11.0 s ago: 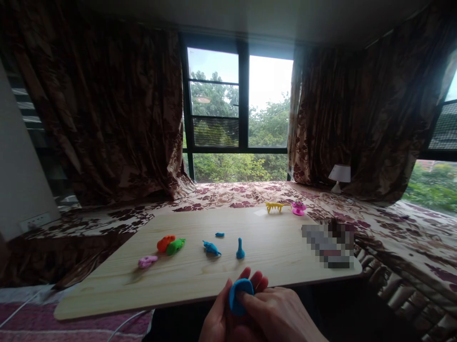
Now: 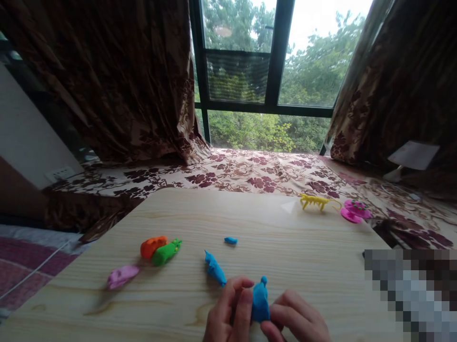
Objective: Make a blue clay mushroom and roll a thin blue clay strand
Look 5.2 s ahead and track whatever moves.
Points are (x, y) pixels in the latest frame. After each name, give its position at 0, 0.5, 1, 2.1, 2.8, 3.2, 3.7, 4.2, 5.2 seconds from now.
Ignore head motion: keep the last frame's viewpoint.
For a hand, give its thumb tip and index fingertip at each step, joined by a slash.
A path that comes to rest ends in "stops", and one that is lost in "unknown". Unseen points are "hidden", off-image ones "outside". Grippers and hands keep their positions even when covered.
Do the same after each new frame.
blue clay mushroom cap: hidden (260, 312) outside outside outside outside outside outside outside

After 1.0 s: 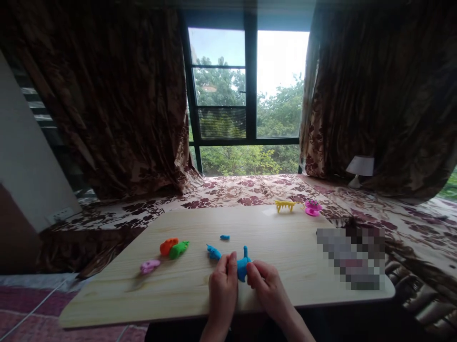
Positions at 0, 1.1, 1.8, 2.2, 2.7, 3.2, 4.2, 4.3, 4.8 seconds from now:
left hand: (237, 257)/(240, 265) (241, 261)/(242, 270) (236, 261)/(243, 264) (244, 267)/(251, 259) (241, 266)/(248, 256) (245, 270)/(249, 254) (242, 271)/(242, 264) stops
right hand: (249, 265)/(248, 285) (249, 271)/(247, 285) (250, 272)/(250, 287) (254, 266)/(254, 288) (255, 263)/(254, 285) (260, 259)/(253, 277) (255, 270)/(251, 254) (253, 273)/(249, 256) (251, 275)/(246, 261)

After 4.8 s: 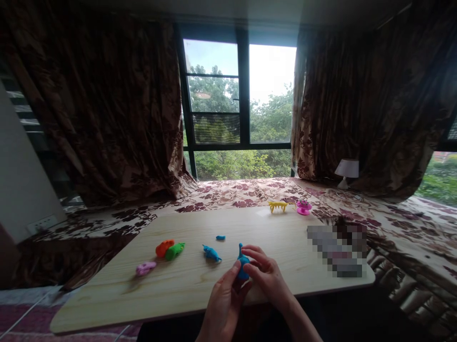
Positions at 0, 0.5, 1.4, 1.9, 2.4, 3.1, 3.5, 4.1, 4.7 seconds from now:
left hand: (240, 265)/(241, 260) (242, 266)/(245, 261) (243, 265)/(245, 261) (241, 265)/(242, 262) (241, 263)/(244, 260) (241, 267)/(243, 266) (242, 267)/(243, 266) (243, 268)/(242, 268) (242, 267)/(243, 270)
right hand: (246, 266)/(242, 254) (248, 264)/(242, 258) (247, 264)/(242, 256) (256, 253)/(246, 248) (249, 261)/(242, 255) stops

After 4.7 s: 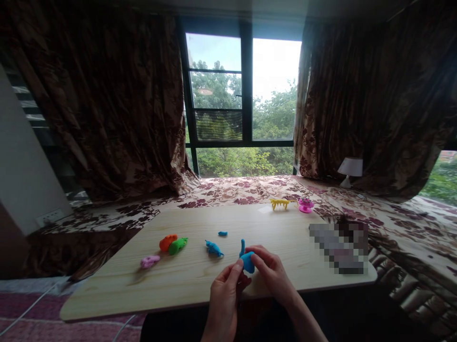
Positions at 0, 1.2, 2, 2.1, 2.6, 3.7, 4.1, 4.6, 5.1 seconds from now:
blue clay mushroom cap: (248, 262) (247, 264) (247, 262) (247, 262) (247, 263) (248, 264) (249, 266) (255, 281) (258, 308)
left hand: (244, 262)/(245, 265) (243, 262)/(244, 267) (245, 263)/(246, 263) (246, 264)/(246, 264) (245, 264)/(245, 266) (245, 263)/(246, 267) (244, 263)/(246, 266) (247, 280)/(247, 275) (252, 297)/(255, 295)
right hand: (253, 255)/(245, 250) (251, 257)/(243, 253) (251, 256)/(244, 250) (251, 256)/(244, 252) (252, 257)/(244, 254) (252, 258)/(245, 254) (251, 259)/(244, 255) (269, 264)/(259, 256) (260, 285)/(262, 297)

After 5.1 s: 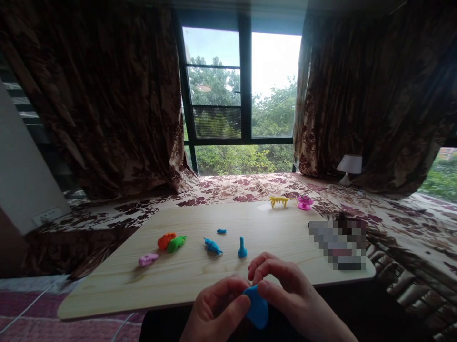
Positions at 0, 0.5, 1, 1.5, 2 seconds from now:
blue clay mushroom cap: (256, 307) (256, 305) (255, 298) (256, 303) (251, 294)
left hand: (250, 295)/(254, 293) (244, 293)/(250, 287) (247, 296)/(251, 292) (248, 293)/(249, 289) (241, 284)/(242, 278)
right hand: (258, 283)/(260, 295) (260, 280)/(264, 298) (261, 268)/(260, 288) (257, 278)/(261, 291) (258, 274)/(259, 286)

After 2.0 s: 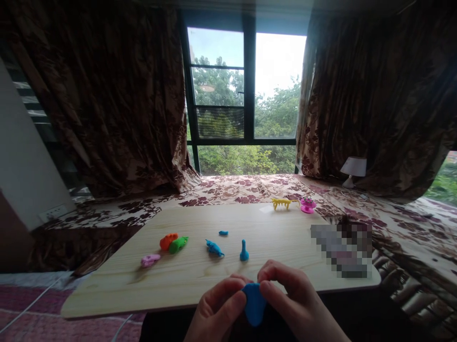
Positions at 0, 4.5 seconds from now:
blue clay mushroom cap: (254, 303) (254, 317)
right hand: (262, 282)/(262, 294) (262, 304)/(252, 291)

